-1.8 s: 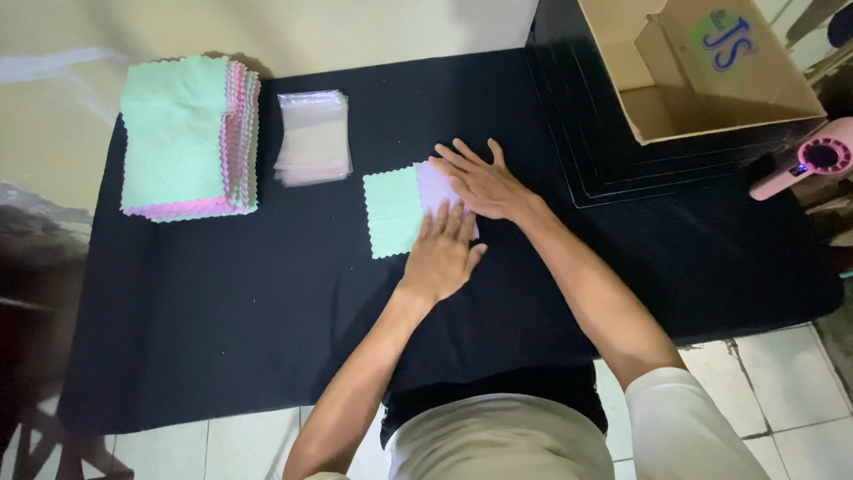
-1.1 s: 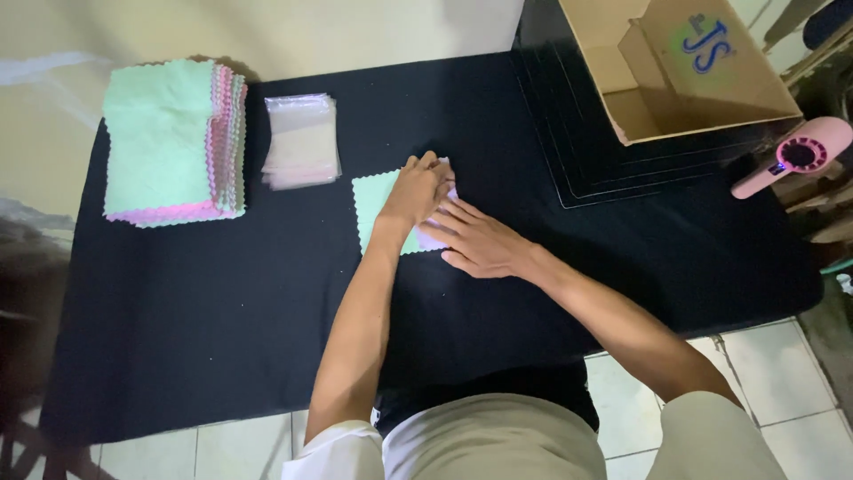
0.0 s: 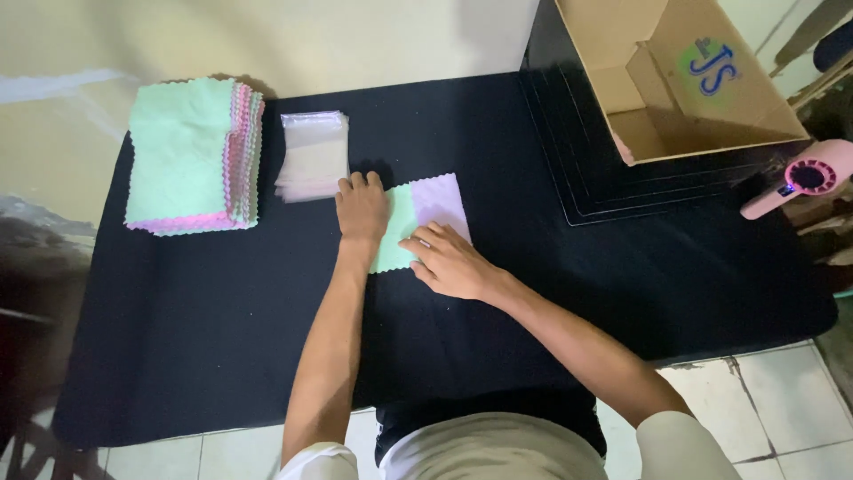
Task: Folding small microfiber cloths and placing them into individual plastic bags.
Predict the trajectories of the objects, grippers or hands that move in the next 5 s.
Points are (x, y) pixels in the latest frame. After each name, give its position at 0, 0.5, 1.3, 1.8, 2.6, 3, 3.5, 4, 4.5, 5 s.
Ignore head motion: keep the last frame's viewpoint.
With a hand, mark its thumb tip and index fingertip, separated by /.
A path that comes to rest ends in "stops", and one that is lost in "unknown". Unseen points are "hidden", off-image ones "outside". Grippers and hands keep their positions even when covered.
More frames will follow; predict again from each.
purple and green microfiber cloth: (416, 221) (425, 220) (445, 219) stops
left hand: (379, 200)/(371, 186) (392, 187)/(383, 173) (440, 172)/(439, 172) (431, 210)/(438, 192) (462, 272)/(457, 242) (472, 281)/(462, 250) (472, 284)/(465, 242) (415, 199)/(427, 190) (445, 174)/(448, 187) (446, 174)/(447, 186)
right hand: (413, 263)/(403, 247) (394, 260)/(375, 235) (465, 243)/(460, 226) (485, 225)/(472, 215) (444, 227)/(428, 205) (441, 235)/(421, 219) (437, 200)/(414, 186) (439, 209)/(417, 192) (439, 261)/(417, 236) (452, 293)/(427, 268)

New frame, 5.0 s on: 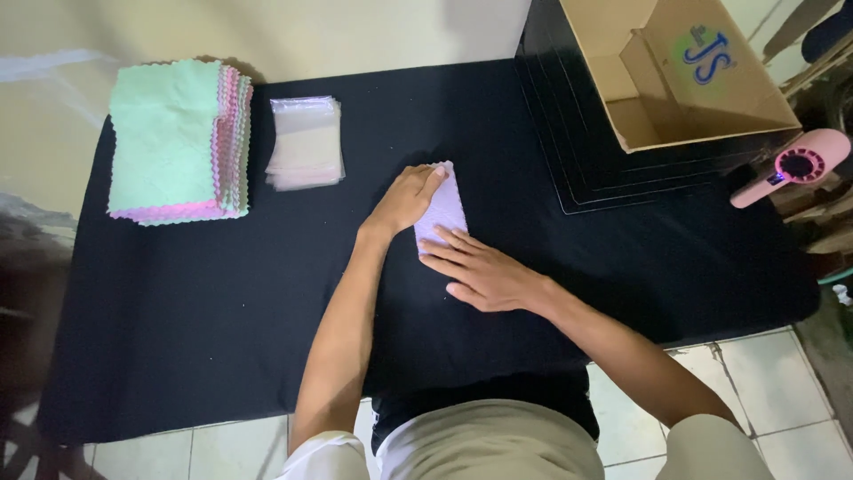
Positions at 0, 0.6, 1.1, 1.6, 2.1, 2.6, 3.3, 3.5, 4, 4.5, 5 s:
purple and green microfiber cloth: (440, 209) (435, 208) (436, 210) (441, 228) (442, 228) (443, 228) (438, 227) (438, 228) (445, 224) (439, 227) (433, 220)
left hand: (443, 163)/(443, 176) (419, 197)/(402, 184) (414, 209)/(410, 191) (412, 223)/(422, 222) (407, 224)/(420, 228) (431, 237)/(430, 234) (426, 228)/(420, 199) (425, 235)/(415, 202) (450, 237)/(436, 199) (430, 230)/(420, 202) (413, 210)/(420, 193)
right hand: (449, 284)/(423, 260) (451, 199)/(458, 180) (447, 199)/(448, 175) (460, 212)/(449, 210) (476, 216)/(452, 218) (468, 222)/(455, 224) (440, 245)/(429, 210) (438, 248)/(433, 212) (456, 243)/(447, 205) (457, 239)/(452, 203) (471, 221)/(466, 194)

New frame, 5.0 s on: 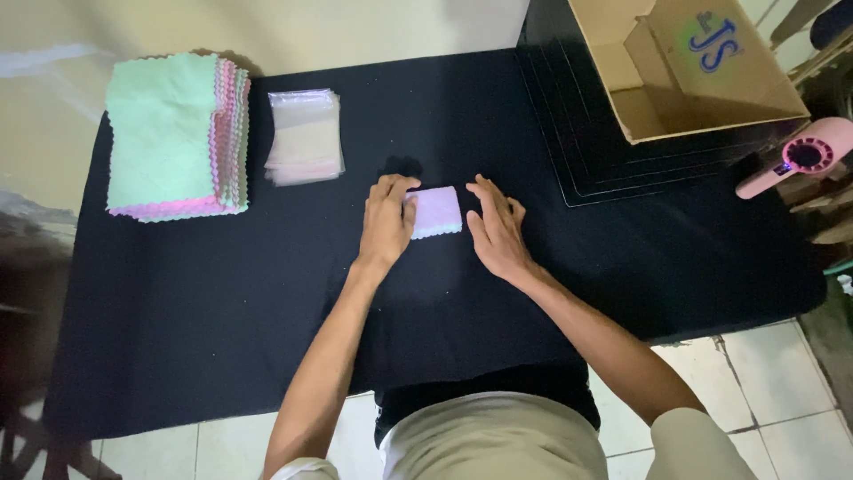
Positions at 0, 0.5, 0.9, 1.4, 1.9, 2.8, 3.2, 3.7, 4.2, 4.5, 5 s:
clear plastic bag: hidden hidden (305, 133) (351, 143) (411, 172) (423, 178) (422, 186) (416, 178) (379, 175) (366, 187) (361, 190)
left hand: (413, 201)/(419, 184) (447, 232)/(445, 212) (445, 234)/(447, 198) (397, 195)/(399, 189) (385, 185)/(385, 154) (425, 186)/(408, 170) (423, 185)/(409, 165) (422, 179)/(371, 142) (327, 178)/(368, 147) (307, 176)/(328, 149) (298, 175)/(315, 147)
right hand: (472, 212)/(467, 185) (363, 182)/(349, 148) (345, 181)/(341, 161) (367, 147)/(354, 131) (441, 160)/(450, 127) (433, 176)/(435, 148) (432, 184)/(431, 159) (443, 175)/(450, 186) (416, 201)/(426, 210) (397, 227)/(401, 232) (404, 233)/(384, 206)

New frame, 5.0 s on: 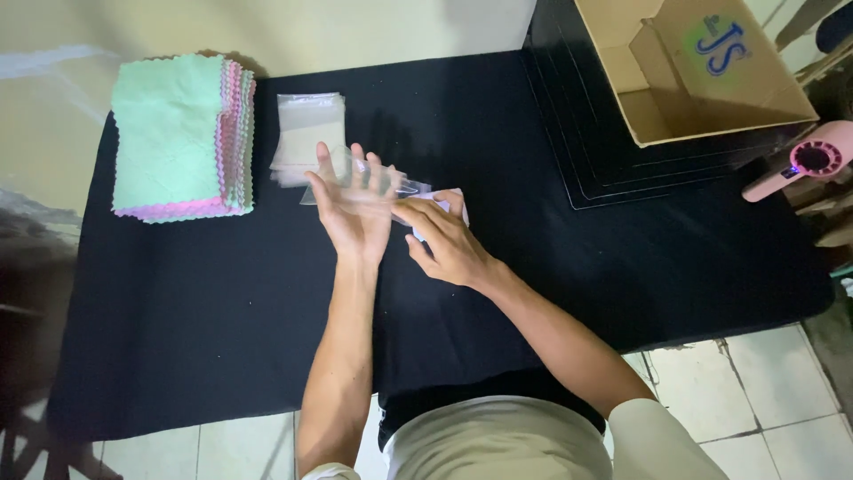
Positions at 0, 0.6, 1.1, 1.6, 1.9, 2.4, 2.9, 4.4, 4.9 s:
purple and green microfiber cloth: (439, 213) (439, 213) (437, 214) (443, 210) (450, 206) (421, 221) (425, 211) stops
clear plastic bag: (365, 189) (364, 194) (355, 193) (355, 192) (355, 192) (360, 186) (375, 165) (398, 161) (396, 162)
left hand: (303, 174)/(319, 146) (301, 176)/(319, 144) (290, 174)/(314, 144) (289, 174)/(312, 145) (290, 174)/(311, 146) (297, 174)/(321, 136) (344, 175)/(366, 135) (426, 190)/(400, 149) (414, 188)/(392, 153)
right hand: (408, 233)/(389, 205) (407, 238)/(387, 224) (446, 200)/(451, 188) (451, 213)/(447, 199) (451, 209)/(456, 195) (420, 222)/(417, 186) (422, 213)/(427, 170) (433, 195)/(444, 169) (437, 189)/(443, 168)

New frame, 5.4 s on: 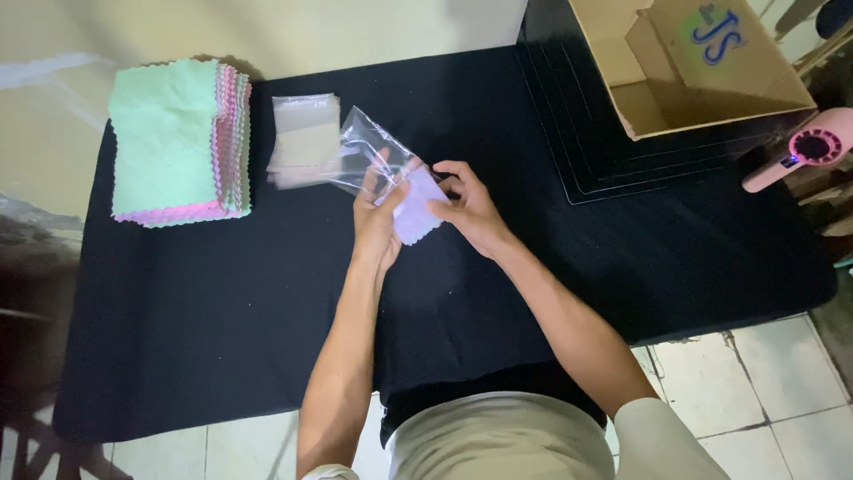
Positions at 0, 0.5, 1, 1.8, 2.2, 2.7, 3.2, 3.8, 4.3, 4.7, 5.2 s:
purple and green microfiber cloth: (414, 207) (408, 196) (408, 197) (388, 204) (391, 204) (388, 203) (398, 186) (397, 192) (396, 189) (396, 179) (396, 178)
clear plastic bag: (382, 163) (381, 171) (389, 169) (376, 181) (383, 182) (380, 180) (395, 180) (391, 186) (394, 188) (402, 189) (404, 189)
left hand: (407, 184)/(385, 152) (391, 183)/(373, 155) (357, 171)/(386, 151) (328, 176)/(383, 150) (341, 175)/(388, 150) (330, 177)/(372, 144) (358, 173)/(400, 158) (361, 177)/(368, 150) (382, 178)/(393, 153) (402, 181)/(414, 171) (407, 182)/(417, 169)
right hand: (428, 204)/(439, 168) (437, 198)/(433, 165) (433, 199)/(415, 197) (405, 221)/(388, 199) (412, 213)/(389, 202) (401, 243)/(384, 208) (406, 234)/(392, 187) (402, 243)/(386, 200) (405, 240)/(392, 198) (410, 233)/(398, 188) (409, 232)/(398, 188)

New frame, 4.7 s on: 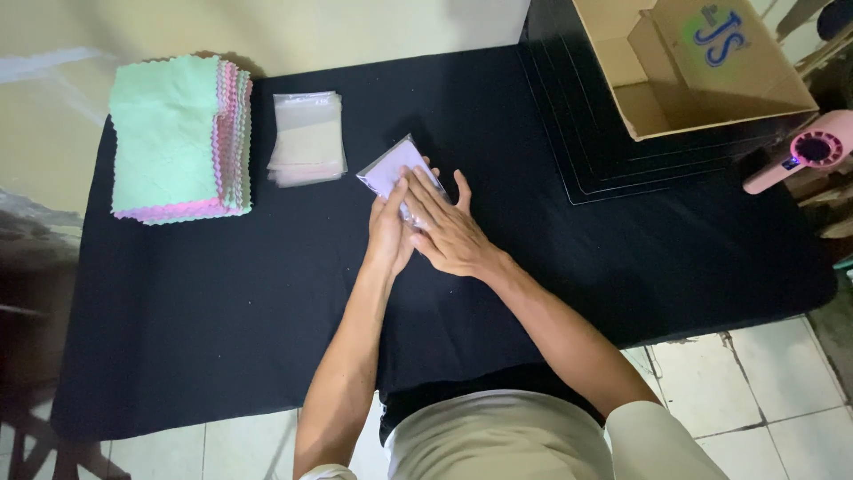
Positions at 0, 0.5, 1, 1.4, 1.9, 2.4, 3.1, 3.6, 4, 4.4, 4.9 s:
purple and green microfiber cloth: (399, 176) (399, 175) (386, 171) (358, 169) (384, 160) (429, 178) (440, 197) (441, 205) (445, 215) (435, 167) (451, 191)
clear plastic bag: (405, 187) (407, 187) (396, 183) (375, 173) (400, 146) (440, 150) (434, 171) (441, 200) (445, 214) (435, 165) (451, 191)
left hand: (405, 179)/(417, 169) (410, 179)/(420, 167) (387, 170)/(401, 160) (335, 166)/(358, 164) (375, 170)/(376, 162) (421, 183)/(413, 164) (409, 184)/(411, 171) (412, 185)/(420, 177) (400, 203)/(415, 201) (406, 189)/(413, 179) (405, 181)/(414, 163)
right hand: (411, 231)/(400, 186) (411, 229)/(401, 185) (409, 233)/(393, 191) (427, 224)/(406, 206) (436, 202)/(423, 164) (458, 174)/(453, 174) (459, 173)/(450, 168) (460, 178)/(454, 173) (473, 192)/(461, 183) (464, 179)/(458, 166) (473, 170)/(466, 163)

